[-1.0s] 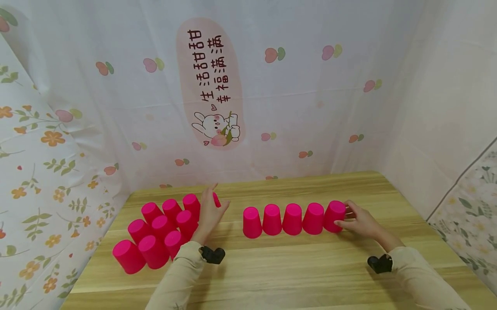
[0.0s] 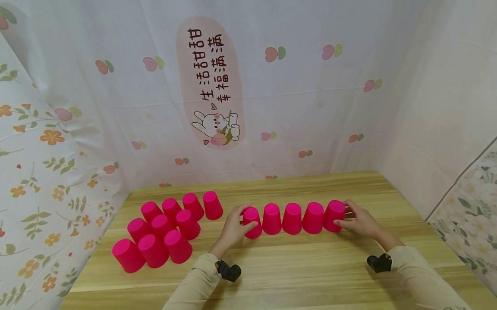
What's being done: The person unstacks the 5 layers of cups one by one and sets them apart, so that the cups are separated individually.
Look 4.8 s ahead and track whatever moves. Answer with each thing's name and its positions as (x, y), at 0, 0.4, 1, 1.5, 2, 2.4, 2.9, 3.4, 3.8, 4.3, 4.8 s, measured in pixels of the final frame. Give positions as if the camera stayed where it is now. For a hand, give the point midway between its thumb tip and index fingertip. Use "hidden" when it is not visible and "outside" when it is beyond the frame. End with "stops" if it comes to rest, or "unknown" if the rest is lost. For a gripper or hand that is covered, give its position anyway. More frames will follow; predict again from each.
pink plastic cup: (252, 222) (250, 224) (223, 223) (211, 224) stops
pink plastic cup: (272, 219) (272, 219) (272, 219) (272, 219) (272, 219) (272, 219) (272, 219) (272, 219) (272, 219) (271, 220) (256, 225)
left hand: (257, 214) (255, 215) (228, 214) (213, 216) (210, 217) (211, 216) (223, 200) (258, 194) (277, 209) (276, 212) (260, 216)

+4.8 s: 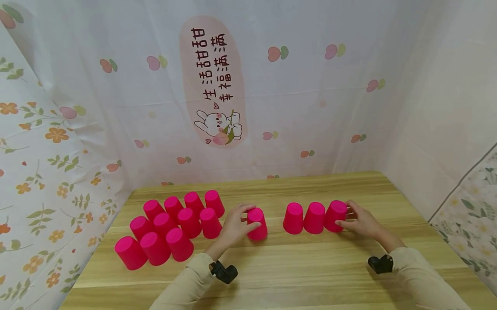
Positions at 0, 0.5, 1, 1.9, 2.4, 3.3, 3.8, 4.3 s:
pink plastic cup: (257, 224) (224, 237) (208, 242) stops
pink plastic cup: (294, 218) (294, 218) (294, 218) (294, 218) (294, 218) (294, 218) (290, 218) (283, 215)
left hand: (261, 215) (227, 230) (210, 235) (206, 232) (236, 210) (303, 205) (299, 208) (290, 205)

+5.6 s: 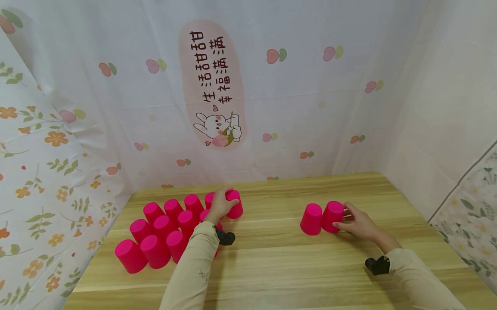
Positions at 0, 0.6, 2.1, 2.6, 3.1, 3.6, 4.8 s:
pink plastic cup: (311, 220) (311, 220) (311, 220) (312, 219) (312, 220) (302, 219) (233, 220)
left hand: (238, 194) (237, 192) (316, 209) (318, 213) (318, 214) (308, 213) (236, 216)

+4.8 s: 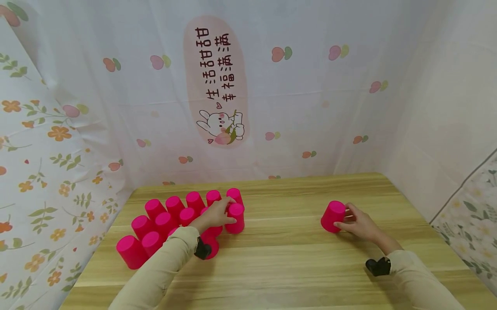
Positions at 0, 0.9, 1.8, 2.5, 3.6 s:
pink plastic cup: (333, 217) (333, 217) (317, 210) (259, 223) (232, 238)
right hand: (341, 219) (341, 219) (324, 211) (266, 224) (235, 240)

